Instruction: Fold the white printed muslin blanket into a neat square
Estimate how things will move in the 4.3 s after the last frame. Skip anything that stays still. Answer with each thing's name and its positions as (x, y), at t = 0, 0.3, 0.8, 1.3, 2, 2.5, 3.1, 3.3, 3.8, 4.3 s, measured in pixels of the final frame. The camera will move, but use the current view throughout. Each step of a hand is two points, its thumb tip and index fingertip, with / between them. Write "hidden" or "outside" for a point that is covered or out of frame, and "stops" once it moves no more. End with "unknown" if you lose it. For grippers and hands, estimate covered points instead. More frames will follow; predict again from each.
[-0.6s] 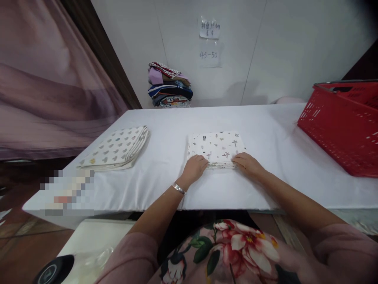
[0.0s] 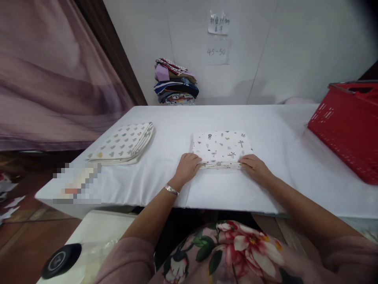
left hand: (201, 164)/(202, 162) (201, 164)/(202, 162) (201, 160)/(201, 162) (201, 165)/(201, 165) (201, 167)/(203, 168) (204, 170)/(204, 171) (192, 138)/(195, 132) (194, 136)/(199, 132) (193, 135)/(198, 132) (202, 138)/(201, 134)
right hand: (243, 164)/(237, 162) (242, 164)/(237, 161) (241, 162)/(237, 162) (242, 164)/(238, 162) (220, 153)/(217, 154) (196, 137)/(195, 136) (198, 160)/(195, 148) (198, 161)/(194, 148) (196, 161)/(193, 149) (193, 160)/(191, 149)

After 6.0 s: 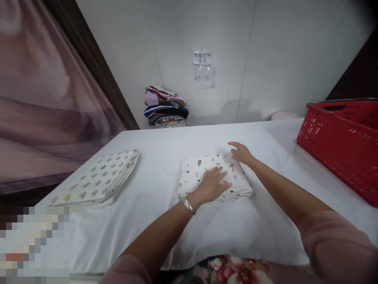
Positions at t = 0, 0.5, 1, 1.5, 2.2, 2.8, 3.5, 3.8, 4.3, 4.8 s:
left hand: (229, 186)/(227, 172) (209, 173)/(204, 164) (196, 177)/(195, 171) (207, 196)/(207, 194) (207, 194)/(208, 196) (208, 193)/(208, 195) (209, 198)/(209, 195) (208, 195)/(208, 196) (209, 201)/(209, 197) (209, 198)/(209, 196)
right hand: (230, 150)/(226, 144) (215, 167)/(216, 158) (224, 173)/(222, 168) (234, 190)/(230, 189) (237, 190)/(232, 190) (236, 190)/(231, 190) (235, 197)/(230, 192) (236, 193)/(232, 193) (236, 199)/(232, 194) (238, 194)/(233, 191)

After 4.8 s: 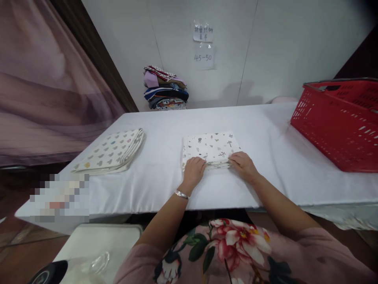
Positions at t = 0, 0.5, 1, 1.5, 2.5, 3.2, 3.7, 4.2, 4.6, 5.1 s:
left hand: (206, 164)/(207, 164) (207, 167)/(208, 165) (188, 168)/(190, 164) (184, 167)/(185, 166) (182, 170)/(185, 167) (186, 169)/(184, 170) (183, 169)/(184, 170) stops
right hand: (231, 161)/(227, 160) (230, 165)/(226, 162) (231, 167)/(228, 163) (195, 165)/(194, 165) (186, 167)/(187, 168) (190, 163)/(190, 165) (187, 168)/(188, 170) (187, 166)/(189, 167) (190, 163)/(191, 165) (188, 165)/(189, 168)

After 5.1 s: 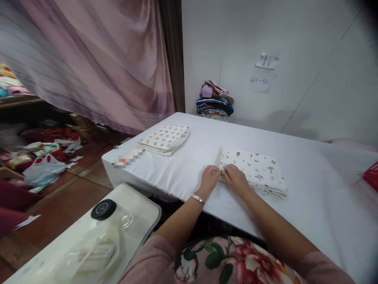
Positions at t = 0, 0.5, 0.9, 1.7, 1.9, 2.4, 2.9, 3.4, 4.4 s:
right hand: (224, 171)/(224, 174) (227, 169)/(227, 170) (226, 171)/(225, 172) (226, 171)/(226, 172) (226, 172)/(226, 173) (226, 172)/(226, 174) (225, 174)/(225, 174) (226, 177)/(221, 174) (304, 194)/(297, 193)

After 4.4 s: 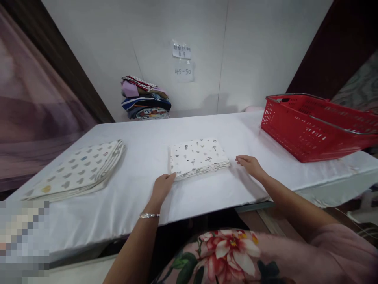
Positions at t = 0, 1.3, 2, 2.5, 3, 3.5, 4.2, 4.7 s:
white printed muslin blanket: (198, 157) (198, 157) (197, 158) (198, 158) (198, 158) (199, 157) (202, 158) (209, 160)
left hand: (175, 173)/(173, 183) (175, 174)/(173, 183) (175, 173)/(172, 183) (175, 174)/(173, 183) (175, 174)/(173, 184) (175, 174)/(173, 184) (180, 178)/(179, 183) (198, 182)/(195, 189)
right hand: (238, 159)/(235, 160) (224, 157)/(228, 162) (225, 161)/(224, 158) (229, 163)/(228, 159) (225, 156)/(230, 164) (225, 163)/(231, 165) (227, 158)/(231, 161) unknown

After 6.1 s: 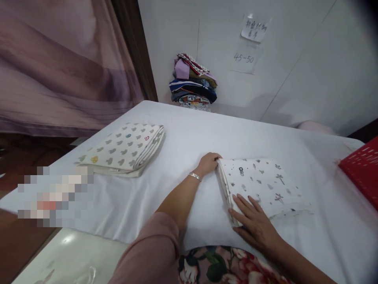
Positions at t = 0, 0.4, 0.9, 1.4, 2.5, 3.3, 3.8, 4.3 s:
white printed muslin blanket: (260, 188) (260, 187) (257, 186) (256, 187) (253, 183) (254, 189) (252, 187) (253, 186)
left hand: (216, 163)/(223, 161) (217, 164)/(227, 160) (215, 163)/(223, 161) (216, 164)/(224, 160) (214, 160)/(220, 160) (238, 180)/(238, 169) (251, 204)/(252, 188) (272, 209)/(275, 190)
right hand: (238, 227)/(228, 211) (240, 226)/(229, 213) (240, 225)/(230, 213) (241, 228)/(231, 210) (229, 220)/(222, 200) (279, 176)/(272, 172) (271, 162)/(266, 153) (268, 159)/(263, 158)

